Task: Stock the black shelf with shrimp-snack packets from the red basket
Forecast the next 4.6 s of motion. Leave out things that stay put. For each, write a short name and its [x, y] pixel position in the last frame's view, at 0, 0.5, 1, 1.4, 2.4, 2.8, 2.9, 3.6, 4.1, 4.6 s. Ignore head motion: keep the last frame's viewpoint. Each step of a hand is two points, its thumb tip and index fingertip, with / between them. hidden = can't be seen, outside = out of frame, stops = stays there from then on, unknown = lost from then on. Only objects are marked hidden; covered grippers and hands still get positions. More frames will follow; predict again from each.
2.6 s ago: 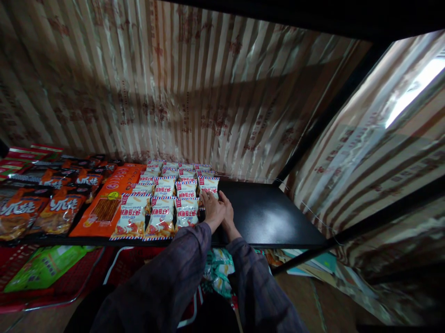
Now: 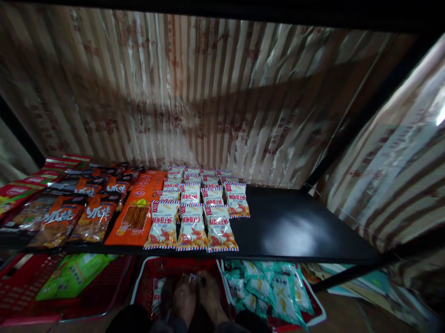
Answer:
white shrimp-snack packet: [193, 281] [185, 303] [196, 317] [211, 311] [215, 303] [211, 293] [205, 288] [189, 256] [200, 267] [196, 290]
left hand: [194, 280]/[195, 279] [181, 287]/[181, 293] [196, 289]/[196, 279] [212, 320]/[209, 287] [206, 319]/[206, 289] [200, 308]/[200, 283] [195, 298]/[195, 277] [183, 267]/[180, 256] [183, 276]/[177, 263] [183, 250]/[180, 243]
right hand: [199, 282]/[195, 279] [195, 291]/[191, 287] [209, 274]/[203, 271] [222, 265]/[217, 264] unknown

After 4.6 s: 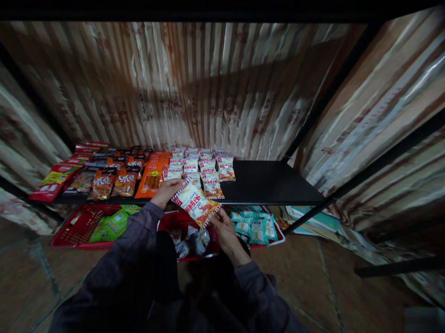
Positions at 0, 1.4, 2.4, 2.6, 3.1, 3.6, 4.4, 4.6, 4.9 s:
white shrimp-snack packet: [196, 203] [201, 208] [204, 200] [202, 198] [203, 201] [203, 198] [203, 201] [203, 203] [199, 208]
right hand: [209, 215]/[211, 209] [221, 211]/[223, 215] [220, 213]/[220, 214] [218, 216]/[217, 215] [211, 226]/[207, 223] [214, 219]/[217, 215] [217, 213]/[219, 213] [218, 214]/[219, 213] [215, 217]/[216, 218]

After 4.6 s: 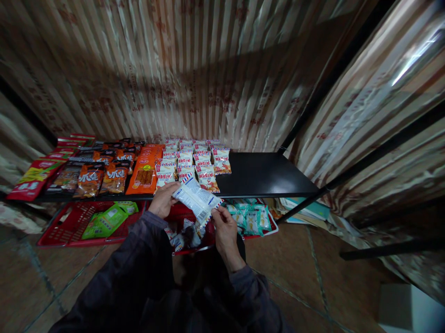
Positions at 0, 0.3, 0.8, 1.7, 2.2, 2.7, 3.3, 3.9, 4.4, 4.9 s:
white shrimp-snack packet: [197, 199] [193, 204] [194, 206] [198, 209] [198, 210] [191, 212] [190, 216] [202, 206] stops
left hand: [181, 185]/[179, 184] [185, 183]/[183, 185] [186, 184]/[183, 188] [186, 189]/[185, 191] [188, 190]/[186, 192] [187, 193]/[184, 195] [183, 195]/[180, 196] [189, 192]/[184, 191] [191, 189]/[188, 190] [195, 191]/[192, 191]
right hand: [212, 210]/[214, 209] [210, 213]/[211, 214] [211, 215]/[211, 216] [221, 211]/[219, 217] [222, 211]/[224, 206] [214, 223]/[204, 209] [198, 236]/[201, 213] [214, 217]/[207, 212] stops

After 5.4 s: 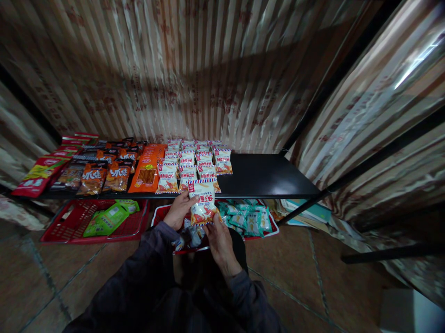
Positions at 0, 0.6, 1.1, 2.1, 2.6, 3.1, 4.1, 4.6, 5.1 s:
white shrimp-snack packet: [202, 203] [203, 202] [206, 204] [207, 204] [212, 206] [219, 205] [231, 195] [238, 187] [240, 174]
left hand: [203, 197]/[200, 193] [205, 200]/[201, 194] [206, 202]/[203, 195] [207, 202]/[205, 198] [211, 206]/[209, 201] [218, 204]/[215, 201] [232, 195]/[228, 194] [235, 191]/[231, 187] [235, 187]/[232, 176]
right hand: [217, 214]/[212, 210] [213, 209]/[211, 202] [213, 210]/[212, 205] [218, 208]/[216, 205] [221, 209]/[219, 206] [228, 209]/[226, 206] [239, 202]/[238, 198] [246, 193]/[244, 190] [247, 178]/[245, 176]

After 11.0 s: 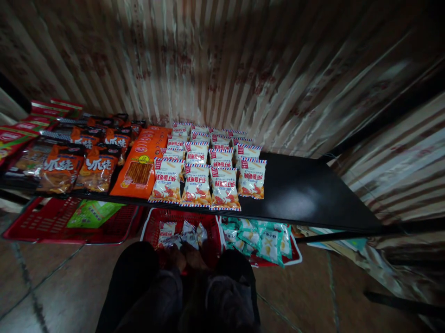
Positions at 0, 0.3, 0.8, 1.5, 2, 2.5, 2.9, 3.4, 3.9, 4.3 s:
white shrimp-snack packet: hidden hidden [189, 234] [209, 249] [216, 267] [220, 276] [221, 276] [222, 264] [231, 240] [224, 240]

